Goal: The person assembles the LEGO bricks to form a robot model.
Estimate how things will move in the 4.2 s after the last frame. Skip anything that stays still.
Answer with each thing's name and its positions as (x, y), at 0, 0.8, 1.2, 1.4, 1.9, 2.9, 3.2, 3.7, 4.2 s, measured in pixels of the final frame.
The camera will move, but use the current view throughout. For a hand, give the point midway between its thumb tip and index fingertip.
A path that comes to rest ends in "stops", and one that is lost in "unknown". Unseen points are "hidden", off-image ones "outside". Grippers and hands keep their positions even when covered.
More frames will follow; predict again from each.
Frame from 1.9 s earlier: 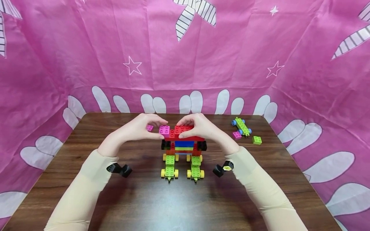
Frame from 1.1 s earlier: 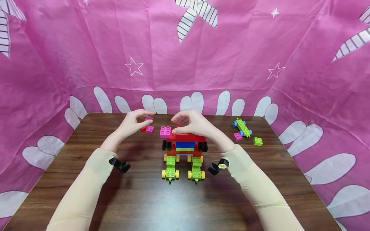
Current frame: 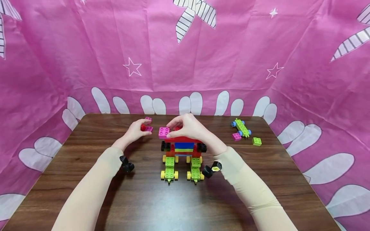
pink 2x2 brick: (149, 130) (149, 129) (149, 129) (150, 129) (150, 129) (151, 120) (153, 120) (154, 123) (156, 126)
left hand: (153, 127) (153, 130) (153, 130) (154, 130) (154, 129) (157, 120) (158, 120) (160, 124) (162, 128)

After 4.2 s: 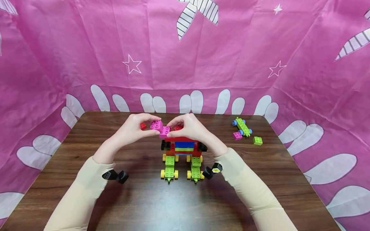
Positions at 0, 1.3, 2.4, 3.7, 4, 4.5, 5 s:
left hand: (162, 127) (163, 129) (165, 129) (165, 130) (165, 129) (166, 130) (156, 118)

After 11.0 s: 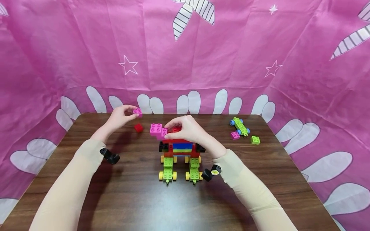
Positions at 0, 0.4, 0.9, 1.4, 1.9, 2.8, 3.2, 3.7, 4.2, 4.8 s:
pink 2x2 brick: (138, 112) (141, 109) (154, 108) (177, 113) (194, 121) (204, 127) (206, 128) (206, 129) stops
left hand: (139, 112) (143, 108) (157, 107) (181, 113) (198, 120) (207, 127) (208, 128) (208, 130) (207, 131) (206, 133)
right hand: (168, 133) (169, 128) (178, 120) (197, 116) (207, 121) (208, 128) (210, 130) (209, 131) (209, 132) (207, 133)

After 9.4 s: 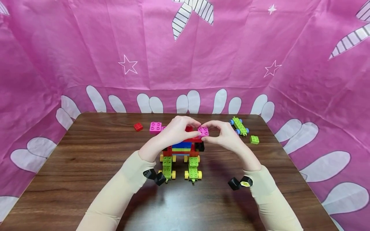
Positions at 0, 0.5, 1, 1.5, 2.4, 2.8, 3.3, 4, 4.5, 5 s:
right hand: (205, 133) (206, 131) (206, 132) (206, 132) (231, 123) (238, 128) (239, 132) stops

